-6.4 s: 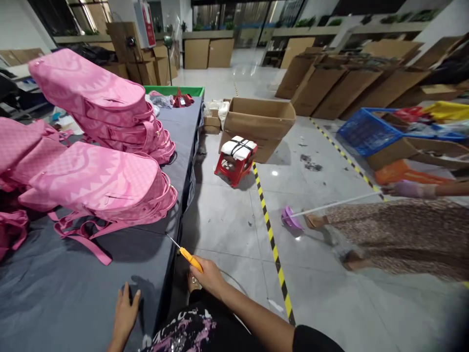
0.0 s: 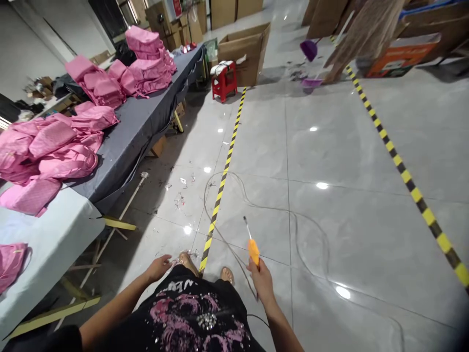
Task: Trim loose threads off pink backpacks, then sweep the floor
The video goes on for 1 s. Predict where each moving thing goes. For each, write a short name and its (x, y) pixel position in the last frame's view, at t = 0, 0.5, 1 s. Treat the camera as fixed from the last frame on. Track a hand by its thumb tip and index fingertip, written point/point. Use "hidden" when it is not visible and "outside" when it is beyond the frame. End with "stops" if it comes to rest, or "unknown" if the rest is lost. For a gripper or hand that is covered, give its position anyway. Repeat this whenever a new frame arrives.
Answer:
orange corded heat tool: (254, 250) (233, 245) (221, 241)
left hand: (171, 261)/(172, 256) (158, 266)/(158, 261) (165, 273)/(165, 266)
right hand: (250, 257)/(249, 259) (232, 254)/(230, 256) (222, 253)/(218, 250)

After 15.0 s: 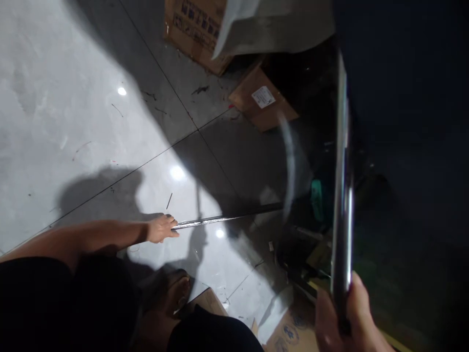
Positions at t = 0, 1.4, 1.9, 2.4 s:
grey long-handled dustpan: (308, 34) (299, 137) (341, 193) (426, 306)
green broom with metal handle: (242, 214) (226, 213) (218, 218) (229, 219)
small cardboard box with white label: (262, 98) (264, 141) (273, 176) (273, 176)
left hand: (164, 244)/(177, 236) (142, 231)/(159, 223) (147, 238)/(145, 237) (140, 243)/(137, 242)
right hand: (319, 280)/(349, 258) (315, 311)/(325, 287) unknown

